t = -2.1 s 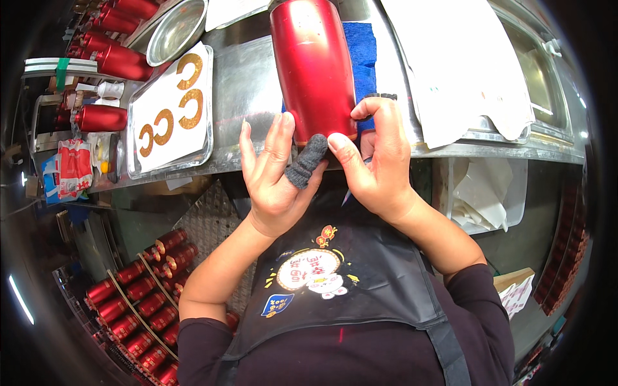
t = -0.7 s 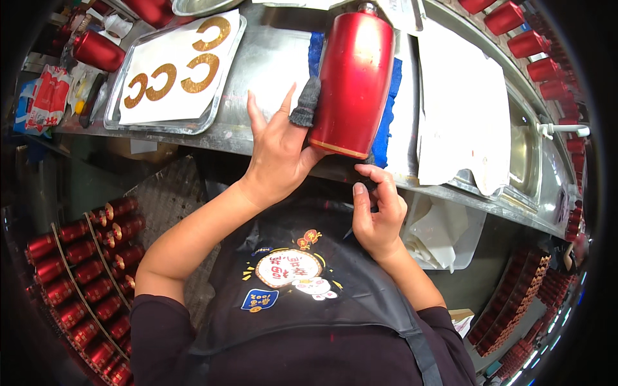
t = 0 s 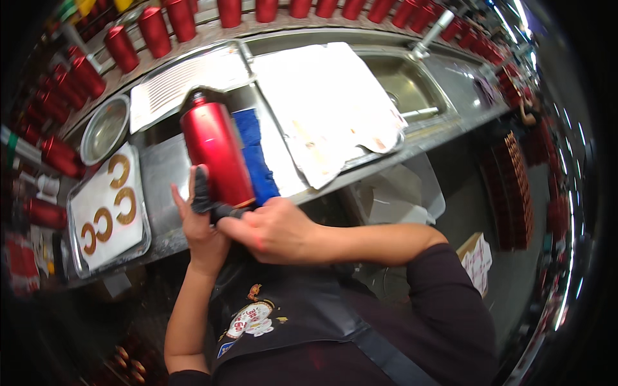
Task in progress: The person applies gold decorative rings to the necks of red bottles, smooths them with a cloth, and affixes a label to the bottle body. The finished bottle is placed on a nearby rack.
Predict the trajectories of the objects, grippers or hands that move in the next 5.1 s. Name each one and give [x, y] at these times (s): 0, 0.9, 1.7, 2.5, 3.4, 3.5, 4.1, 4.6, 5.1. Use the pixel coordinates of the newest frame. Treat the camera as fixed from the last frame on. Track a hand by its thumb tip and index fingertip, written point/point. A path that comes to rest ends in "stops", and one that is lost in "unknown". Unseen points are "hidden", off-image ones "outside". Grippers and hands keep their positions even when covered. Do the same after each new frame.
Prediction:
red bottle: [216, 152] [210, 162] [211, 161] [213, 165] [199, 162] stops
clear label decal with gold lettering: hidden [381, 131] hidden [408, 102] [270, 137] [264, 144] [221, 156] [219, 154] [220, 150]
dark blue squeegee: hidden [430, 114] [421, 140] [419, 112] [346, 140] [333, 145] [265, 118] [274, 169] [285, 224]
left hand: [230, 206]/[205, 170] [226, 217]/[186, 181] [225, 214]/[186, 182] [228, 224]/[195, 187] [176, 202]/[172, 171] [177, 193]/[180, 168] [210, 188]/[192, 161] [204, 165]/[193, 145] [193, 159]/[187, 149]
right hand: [250, 232]/[230, 223] [411, 88]/[411, 98] [403, 118]/[407, 120] [407, 95]/[409, 97] [272, 77]/[273, 67] [262, 86]/[262, 75] [202, 104]/[209, 103] [245, 206]/[248, 164] [241, 186]/[242, 184]

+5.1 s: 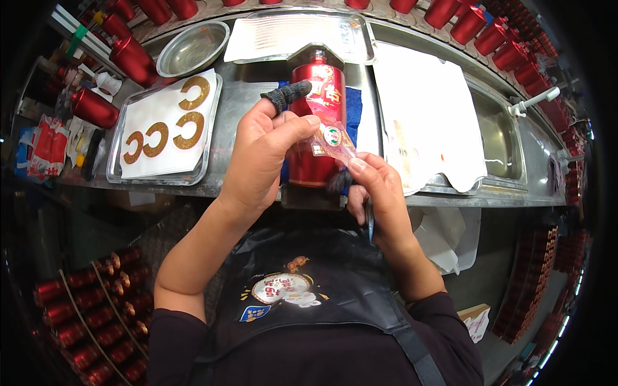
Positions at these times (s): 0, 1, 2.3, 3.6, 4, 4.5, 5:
clear label decal with gold lettering: [325, 116] [321, 124] [324, 127] [320, 133] [325, 137] [324, 136] [323, 128]
left hand: [314, 118]/[305, 103] [283, 147]/[275, 131] [306, 157]/[284, 110] [309, 163]/[293, 122] [315, 179]/[297, 127] [314, 176]/[291, 118] [321, 174]/[310, 110]
right hand: [347, 166]/[342, 162] [375, 168]/[375, 162] [328, 156]/[340, 89] [330, 172]/[335, 106] [332, 173]/[333, 109] [330, 172]/[334, 107] [328, 157]/[330, 94]

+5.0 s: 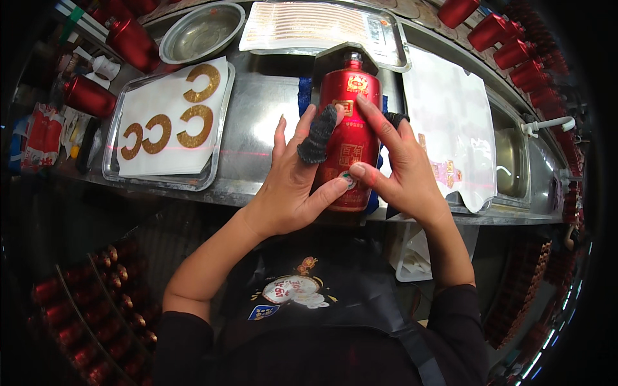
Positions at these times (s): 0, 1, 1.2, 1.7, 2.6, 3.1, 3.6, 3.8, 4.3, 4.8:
left hand: [345, 188]/[340, 120] [338, 173]/[332, 104] [333, 181]/[327, 108] [331, 177]/[319, 103] [332, 184]/[317, 104] [325, 176]/[316, 107] [333, 181]/[330, 113] [337, 182]/[333, 114] [341, 188]/[338, 114] [339, 188]/[333, 115]
right hand: [354, 171]/[362, 102] [362, 162]/[371, 101] [362, 177]/[371, 111] [368, 175]/[374, 106] [360, 189]/[379, 104] [365, 172]/[371, 120] [367, 170]/[370, 127] [369, 160]/[372, 118] [363, 154]/[363, 103] [373, 150]/[380, 98]

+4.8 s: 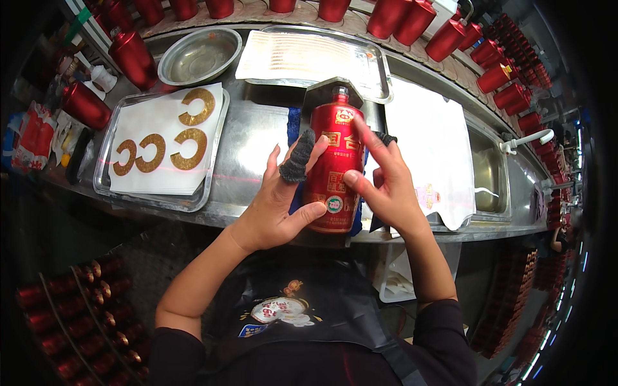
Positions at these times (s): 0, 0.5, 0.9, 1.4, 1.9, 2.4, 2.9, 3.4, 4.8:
clear label decal with gold lettering: [339, 168] [343, 167] [342, 184] [341, 170] [336, 165] [337, 161] [333, 162] [305, 159] [355, 159]
dark blue squeegee: [377, 222] [374, 208] [333, 173] [389, 122] [360, 125] [304, 255] [371, 208] [361, 212] [378, 209]
left hand: [324, 212]/[320, 144] [330, 227]/[298, 152] [334, 231]/[301, 157] [326, 229]/[295, 153] [308, 224]/[285, 159] [274, 228]/[258, 158] [332, 227]/[315, 150] [325, 228]/[302, 158] [328, 214]/[307, 165]
right hand: [356, 177]/[363, 129] [367, 214]/[381, 182] [335, 150]/[325, 133] [376, 125]/[385, 112] [360, 137]/[358, 127] [317, 249]/[310, 249] [373, 198]/[379, 199] [372, 196]/[379, 194] [356, 211]/[366, 202]

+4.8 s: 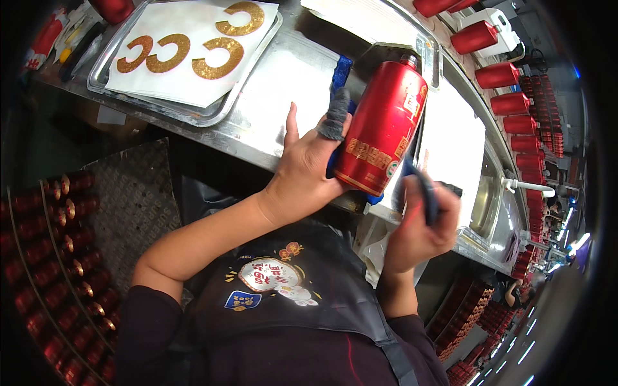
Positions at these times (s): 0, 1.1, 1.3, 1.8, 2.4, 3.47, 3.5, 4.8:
red bottle: [380, 125] [379, 125] [379, 125] [375, 124] [365, 124] [377, 123] stops
clear label decal with gold lettering: [405, 131] [399, 144] [400, 140] [391, 134] [372, 129] [382, 126] [382, 126] [358, 110]
dark blue squeegee: [415, 188] [434, 113] [367, 214] [429, 99] [420, 107] [363, 136] [359, 168] [409, 180]
left hand: [355, 177]/[358, 117] [338, 180]/[351, 120] [333, 177]/[345, 120] [351, 183]/[373, 122] [342, 193]/[340, 119] [325, 170]/[337, 96] [316, 181]/[336, 97] [345, 188]/[347, 112]
right hand: [391, 182]/[407, 176] [405, 138]/[422, 127] [384, 175]/[389, 163] [417, 111]/[424, 105] [414, 101]/[423, 95] [380, 150]/[387, 142] [373, 175]/[379, 170] [404, 171]/[410, 170]

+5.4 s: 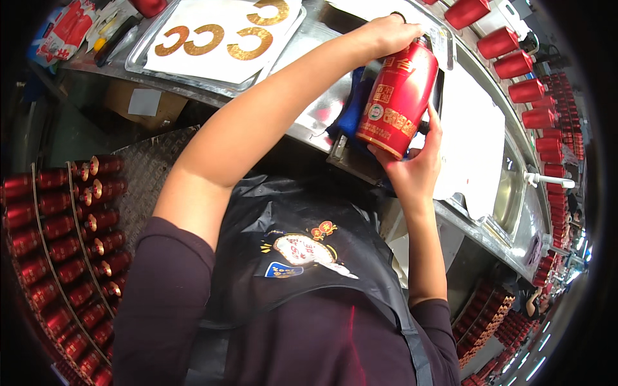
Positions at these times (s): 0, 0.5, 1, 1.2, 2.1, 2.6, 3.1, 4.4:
red bottle: [398, 96] [278, 132] [112, 218] [110, 210] hidden hidden hidden hidden
clear label decal with gold lettering: [387, 85] [270, 153] hidden hidden hidden hidden hidden hidden
blue cloth: [353, 106] [353, 106] [353, 106] [353, 106] [353, 106] [390, 125] [395, 133] [376, 124]
left hand: [424, 29]/[406, 34] [221, 52]/[220, 45] [102, 211]/[101, 218] [103, 209]/[102, 214] [284, 139]/[280, 126] [336, 135]/[342, 130] [356, 142]/[354, 132] [351, 109]/[344, 74]
right hand: [378, 150]/[427, 111] [312, 201]/[325, 114] [294, 178]/[278, 126] [299, 177]/[290, 126] [412, 180]/[418, 156] [401, 168]/[403, 158] [401, 164]/[403, 140] [380, 159]/[402, 121]

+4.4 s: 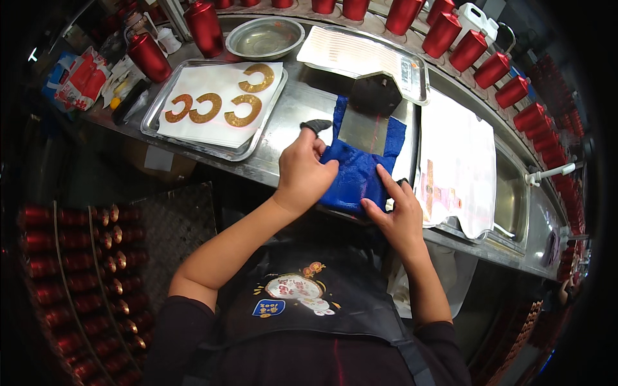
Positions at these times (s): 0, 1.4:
blue cloth: [355, 174] [368, 172]
left hand: [334, 163]/[325, 133] [354, 197]/[355, 174]
right hand: [366, 203]/[381, 165] [365, 207]/[371, 173]

